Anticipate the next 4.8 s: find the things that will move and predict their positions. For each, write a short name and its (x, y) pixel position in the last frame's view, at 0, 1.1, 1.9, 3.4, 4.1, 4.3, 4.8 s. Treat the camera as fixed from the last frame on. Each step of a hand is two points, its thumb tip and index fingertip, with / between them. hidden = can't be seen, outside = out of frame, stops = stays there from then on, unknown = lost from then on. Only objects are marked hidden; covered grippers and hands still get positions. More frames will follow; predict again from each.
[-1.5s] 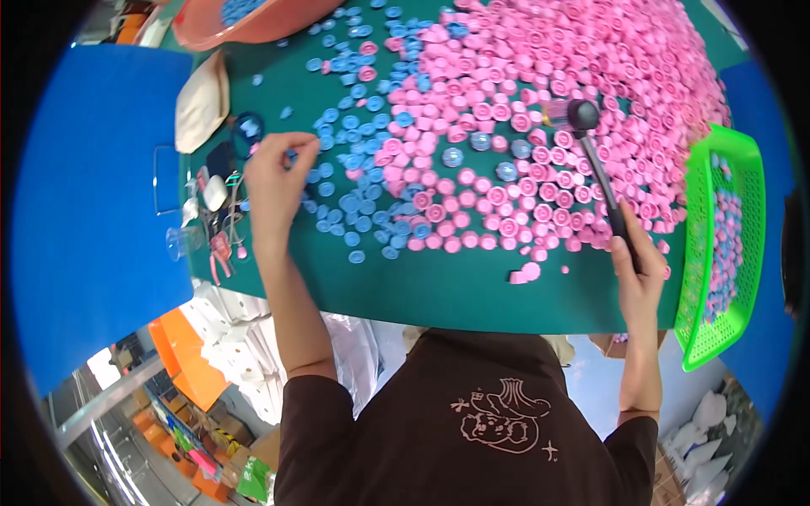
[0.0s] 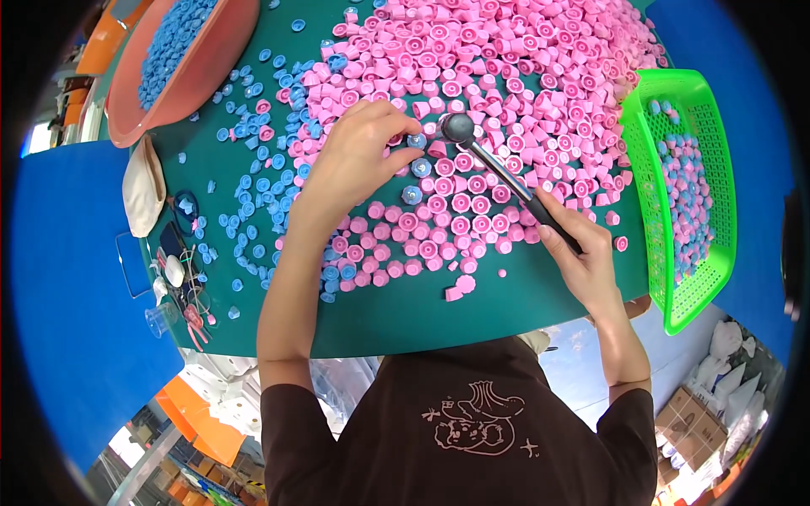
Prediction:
black-handled mallet: (509, 177) (492, 168) (479, 170) (481, 156) (484, 161) (493, 151) (473, 160)
blue plastic cap: hidden hidden hidden hidden (268, 203) (359, 149) (392, 135)
left hand: (413, 152)/(410, 130) (281, 210)/(269, 201) (369, 151)/(365, 132) (276, 220)/(269, 209) (276, 215)/(266, 197) (354, 162)/(346, 141) (392, 148)/(386, 124)
right hand: (540, 231)/(540, 188) (527, 223)/(523, 179) (520, 223)/(517, 177) (518, 209)/(515, 165) (523, 216)/(519, 173) (527, 210)/(525, 166) (521, 215)/(516, 170)

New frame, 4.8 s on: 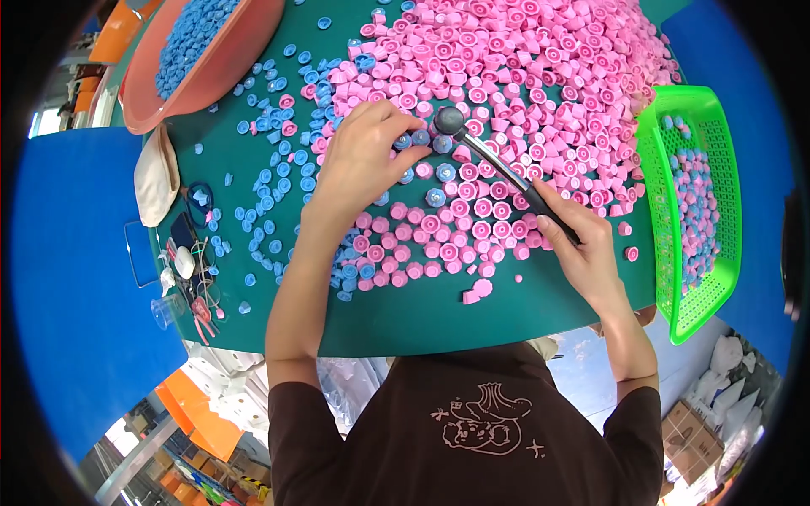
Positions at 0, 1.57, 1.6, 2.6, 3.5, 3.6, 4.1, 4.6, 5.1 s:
black-handled mallet: (499, 167) (541, 187) (535, 190) (524, 176) (535, 167) (548, 158) (538, 173) (554, 185) (549, 203)
blue plastic cap: hidden hidden hidden (447, 149) (468, 144) stops
blue plastic cap: hidden hidden hidden hidden hidden hidden hidden (302, 176) (467, 170)
left hand: (419, 150)/(414, 126) (308, 148)/(303, 134) (308, 149)/(302, 135) (443, 161)/(442, 136) (288, 127)/(281, 117) (285, 145)/(280, 136) (303, 178)/(297, 167) (305, 181)/(293, 168) (465, 181)/(461, 162)
right hand: (542, 223)/(539, 179) (569, 237)/(573, 197) (567, 240)/(569, 200) (556, 228)/(553, 188) (570, 224)/(572, 183) (573, 217)/(577, 176) (563, 227)/(566, 187) (576, 239)/(579, 201) (576, 255)/(579, 216)

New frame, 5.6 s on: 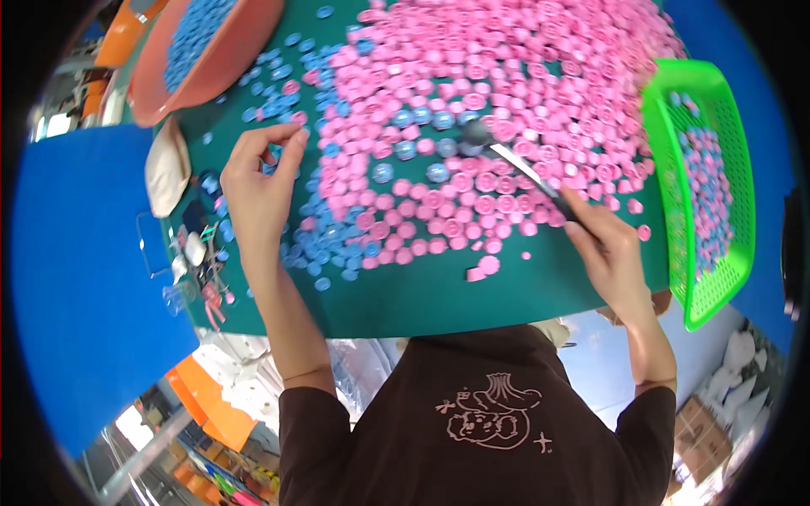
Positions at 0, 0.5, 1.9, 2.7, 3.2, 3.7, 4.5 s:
black-handled mallet: (528, 173) (562, 149) (541, 204) (554, 169) (563, 184) (541, 216) (522, 227)
left hand: (306, 139)/(296, 133) (312, 141)/(303, 138) (463, 182)/(457, 159) (296, 228)/(291, 218) (303, 229)/(294, 224) (329, 238)/(321, 226) (434, 208)/(428, 190)
right hand: (572, 229)/(570, 187) (585, 215)/(589, 173) (573, 256)/(575, 215) (581, 227)/(583, 184) (587, 240)/(591, 197) (573, 266)/(574, 224) (556, 273)/(554, 233)

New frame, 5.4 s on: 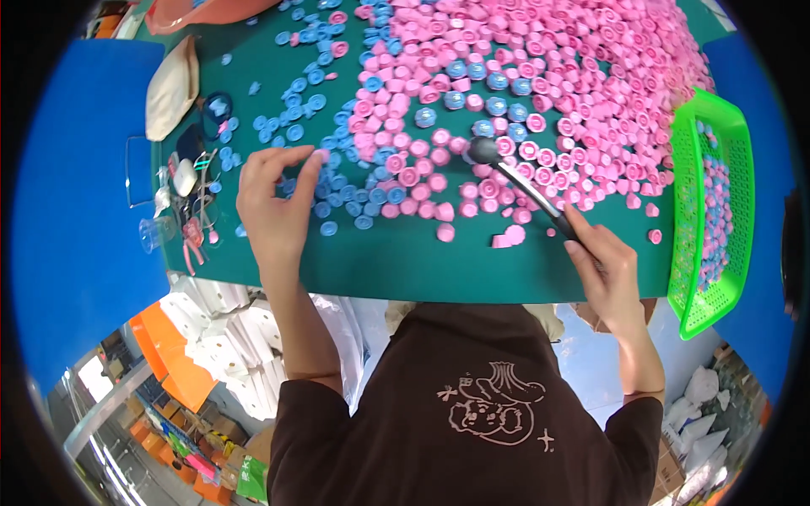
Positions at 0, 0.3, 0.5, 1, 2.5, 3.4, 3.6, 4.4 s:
black-handled mallet: (532, 192) (564, 175) (555, 184) (556, 192) (560, 230) (543, 229) (549, 225) (586, 215)
blue plastic cap: hidden hidden hidden hidden hidden hidden (329, 228) (386, 225)
left hand: (324, 163)/(314, 153) (344, 200)/(339, 188) (353, 196)/(351, 182) (352, 186)/(350, 178) (491, 203)/(484, 177) (327, 225)/(317, 218) (337, 231)/(327, 227) (396, 232)/(385, 212)
right hand: (572, 249)/(569, 207) (580, 237)/(588, 194) (577, 241)/(582, 199) (576, 245)/(582, 204) (579, 281)/(585, 245) (582, 281)/(585, 243) (580, 281)/(580, 241) (598, 269)/(607, 232)

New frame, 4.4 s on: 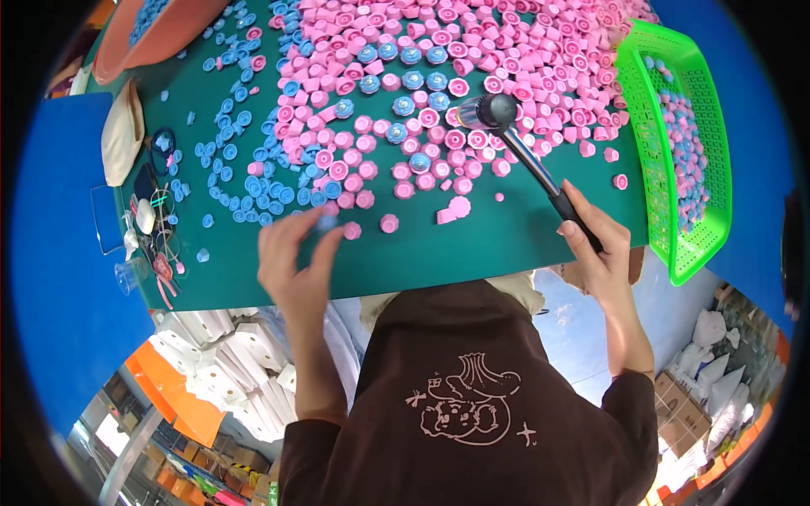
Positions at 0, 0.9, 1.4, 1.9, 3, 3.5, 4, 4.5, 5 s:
black-handled mallet: (537, 172) (530, 187) (540, 169) (501, 193) (519, 181) (516, 165) (513, 171) (544, 163) (511, 162)
blue plastic cap: (327, 223) (408, 168) (460, 139) stops
blue plastic cap: hidden hidden hidden hidden hidden hidden (289, 208) (425, 117) (433, 116)
left hand: (338, 228)/(321, 210) (413, 159)/(413, 134) (419, 176)/(410, 157) (421, 173)/(413, 154) (241, 186)/(233, 182) (282, 201)/(275, 190) (292, 216)/(280, 205) (417, 131)/(417, 108) (408, 129)/(404, 103)
right hand: (562, 227)/(564, 186) (561, 235)/(565, 192) (563, 223)/(567, 183) (542, 239)/(538, 201) (551, 233)/(548, 192) (545, 218)/(546, 176) (548, 225)/(548, 181) (566, 219)/(572, 179) (547, 217)/(546, 171)

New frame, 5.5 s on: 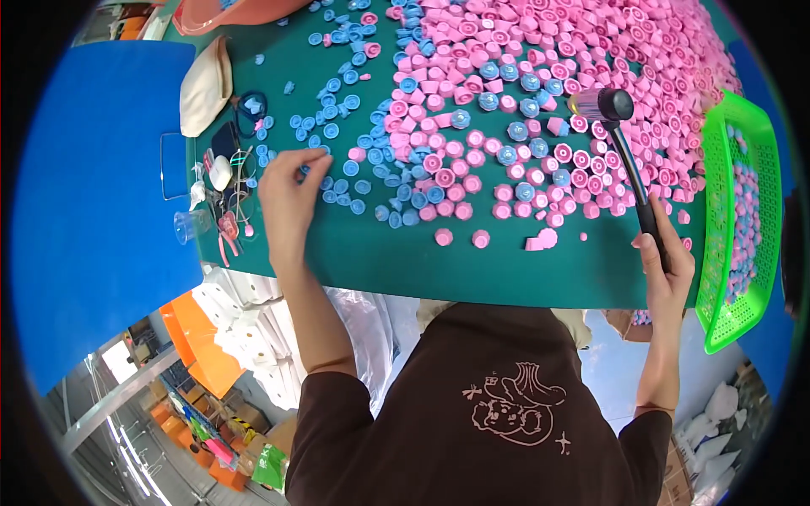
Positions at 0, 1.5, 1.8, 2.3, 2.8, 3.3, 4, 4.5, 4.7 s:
black-handled mallet: (632, 171) (612, 207) (596, 199) (622, 181) (619, 188) (630, 206) (603, 203) (636, 200) (625, 199)
blue plastic cap: hidden hidden hidden hidden (371, 179) (582, 163) stops
left hand: (327, 161)/(318, 150) (545, 159)/(550, 139) (506, 135)/(506, 112) (353, 197)/(346, 182) (372, 193)/(362, 178) (562, 175)/(572, 154) (408, 153)/(401, 136) (378, 225)/(370, 207) (383, 216)/(374, 195)
right hand: (640, 236)/(649, 200) (628, 263)/(638, 225) (623, 260)/(629, 220) (634, 236)/(642, 198) (632, 246)/(643, 208) (638, 264)/(650, 228) (628, 267)/(636, 228) (639, 255)/(652, 217) (632, 259)/(643, 222)

